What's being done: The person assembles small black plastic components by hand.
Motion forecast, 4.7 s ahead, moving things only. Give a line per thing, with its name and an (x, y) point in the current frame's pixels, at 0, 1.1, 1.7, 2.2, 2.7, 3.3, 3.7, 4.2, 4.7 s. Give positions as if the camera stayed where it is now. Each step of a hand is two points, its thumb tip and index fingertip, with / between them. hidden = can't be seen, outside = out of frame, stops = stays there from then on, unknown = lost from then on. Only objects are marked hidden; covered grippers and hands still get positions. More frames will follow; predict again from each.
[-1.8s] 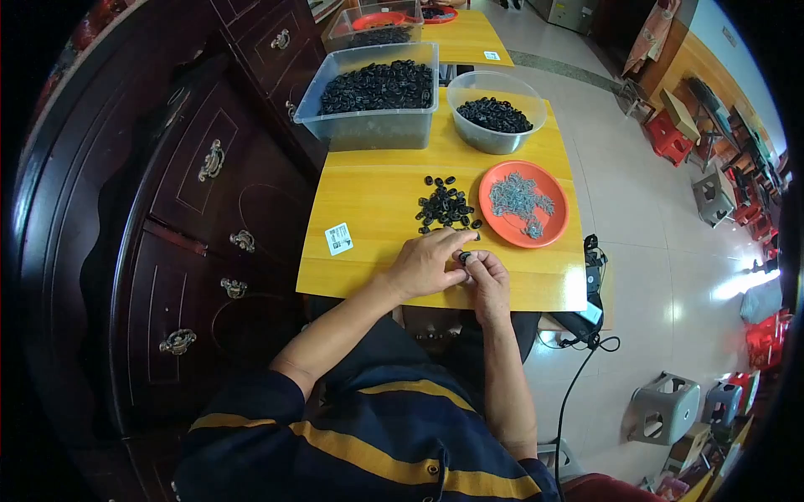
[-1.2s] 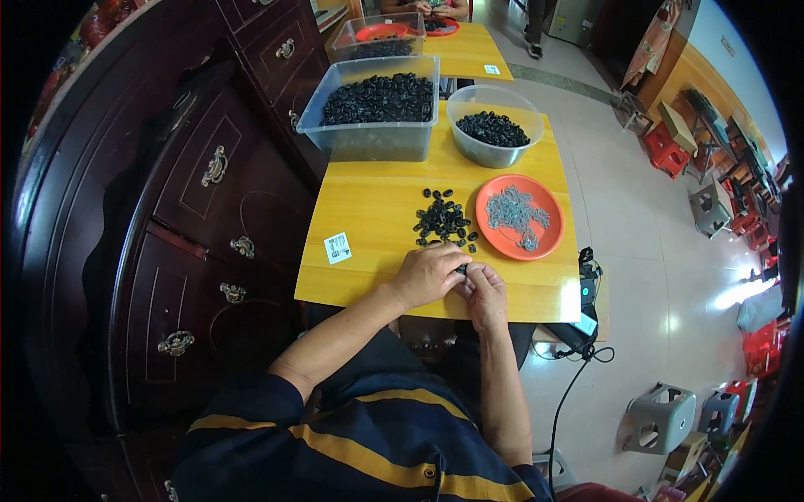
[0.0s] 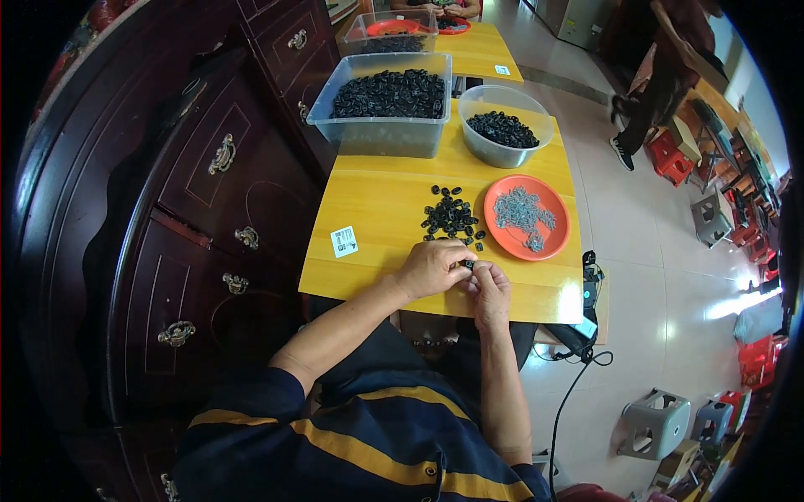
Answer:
left hand: (468, 271)/(472, 258) (437, 213)/(439, 208) (440, 238)/(440, 234) (446, 246)/(443, 244) (449, 248)/(446, 244) (499, 259)/(498, 257) (515, 243)/(517, 242) (512, 240)/(511, 236) (519, 243)/(520, 241)
right hand: (480, 262)/(472, 267) (471, 267)/(463, 271) (470, 267)/(461, 270) (471, 267)/(463, 271) (471, 267)/(464, 269) (505, 269)/(502, 267) (493, 272)/(491, 273) (482, 270)/(481, 270) (484, 270)/(484, 270)

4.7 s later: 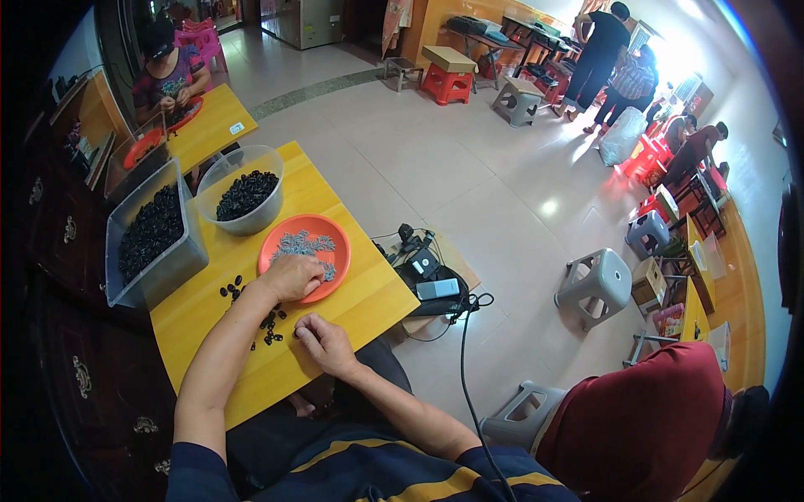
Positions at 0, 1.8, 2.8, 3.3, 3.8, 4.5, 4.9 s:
left hand: (317, 281)/(317, 279) (298, 265)/(301, 254) (304, 318)/(302, 307) (293, 317)/(292, 307) (291, 320)/(287, 309) (289, 337)/(288, 324) (291, 331)/(287, 318)
right hand: (299, 330)/(301, 329) (311, 323)/(309, 321) (311, 315)/(309, 317) (309, 318)/(309, 319) (322, 283)/(322, 277) (296, 334)/(297, 338) (301, 336)/(303, 337)

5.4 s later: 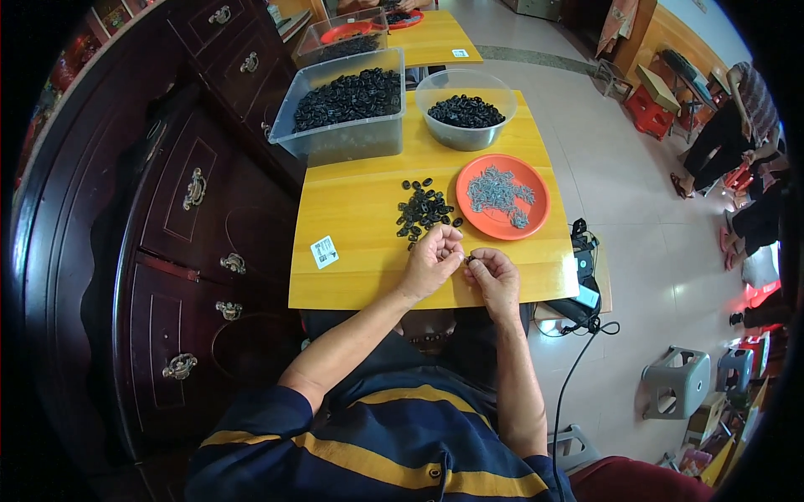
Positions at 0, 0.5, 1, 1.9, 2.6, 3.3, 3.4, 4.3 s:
left hand: (461, 253)/(459, 240) (462, 255)/(461, 242) (456, 256)/(459, 238) (456, 253)/(461, 239) (416, 241)/(421, 233) (407, 224)/(413, 220) (414, 227)/(418, 223) (421, 229)/(416, 225)

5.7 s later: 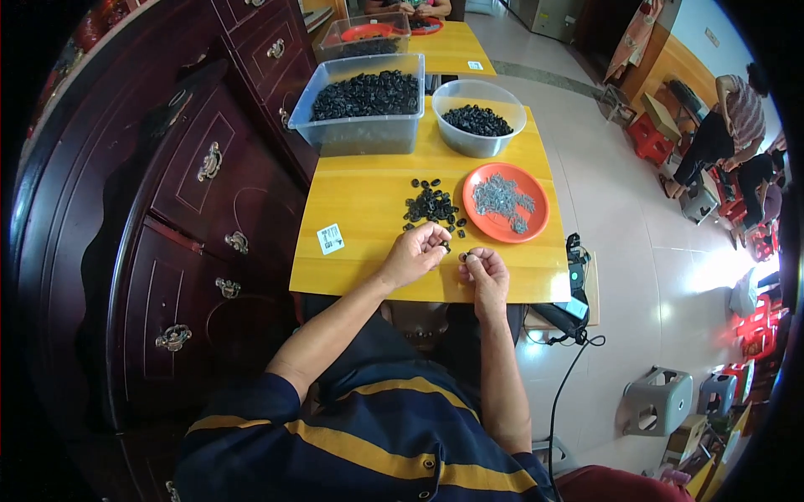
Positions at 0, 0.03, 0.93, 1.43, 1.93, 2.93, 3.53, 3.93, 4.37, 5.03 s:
left hand: (444, 252)/(447, 245) (444, 250)/(447, 244) (453, 260)/(459, 248) (454, 262)/(464, 251) (461, 270)/(467, 244) (455, 265)/(459, 251) (459, 266)/(461, 252) (449, 264)/(453, 252) (403, 247)/(408, 247) (409, 235)/(414, 228)
right hand: (470, 258)/(471, 256) (470, 257)/(471, 255) (467, 259)/(467, 256) (467, 259)/(466, 257) (467, 257)/(459, 259) (468, 257)/(460, 257) (470, 258)/(465, 259) (461, 256)/(455, 261) stops

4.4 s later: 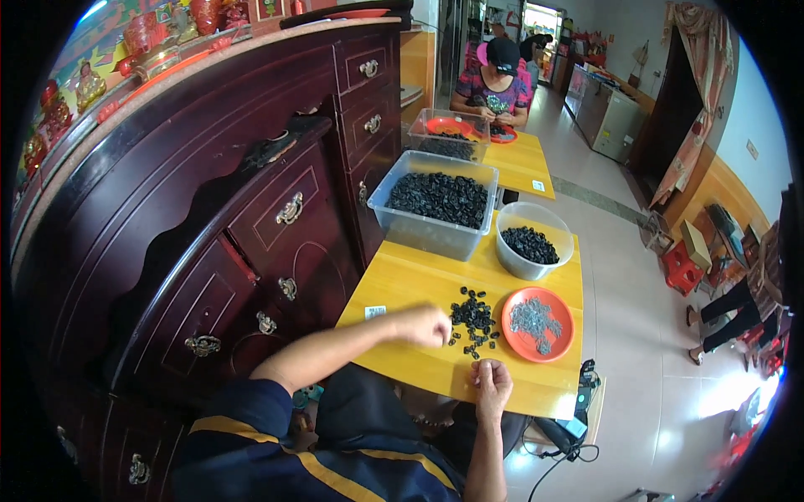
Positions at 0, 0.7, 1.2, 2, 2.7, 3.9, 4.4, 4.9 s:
small black plastic component: hidden hidden hidden (477, 360) (499, 367) (496, 366) (498, 364) (485, 361)
left hand: (440, 340)/(444, 342) (447, 331)/(453, 326) (449, 329)/(451, 325) (468, 332)/(464, 331) (518, 338)/(515, 335) (524, 328)/(525, 326) (485, 348)/(488, 349) (470, 350)/(475, 344)
right hand: (486, 362)/(481, 365) (484, 364)/(478, 365) (483, 363)/(478, 364) (484, 361)/(481, 360) (502, 368)/(503, 366) (497, 368)/(498, 366) (501, 365)/(501, 364) (488, 361)/(489, 359)

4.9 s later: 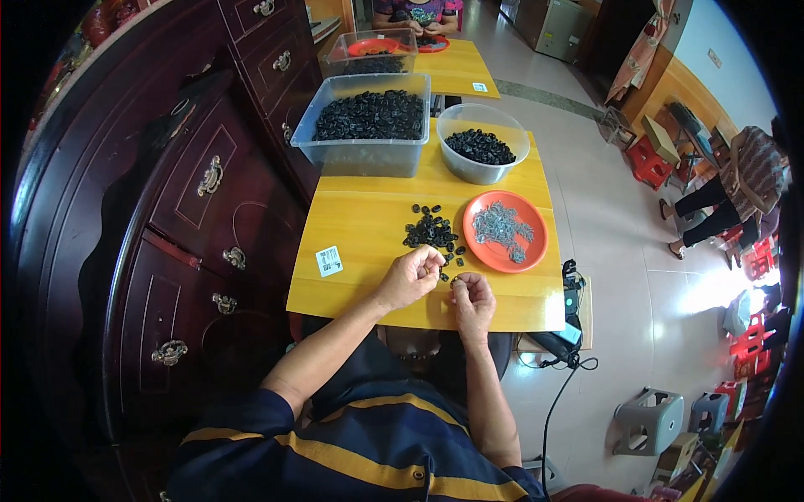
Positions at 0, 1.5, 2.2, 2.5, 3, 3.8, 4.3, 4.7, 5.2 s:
left hand: (436, 275)/(439, 266) (448, 276)/(452, 266) (429, 248)/(432, 242) (430, 250)/(429, 245) (432, 245)/(429, 245) (445, 279)/(453, 267) (448, 283)/(456, 270) (449, 284)/(458, 272) (454, 287)/(467, 274)

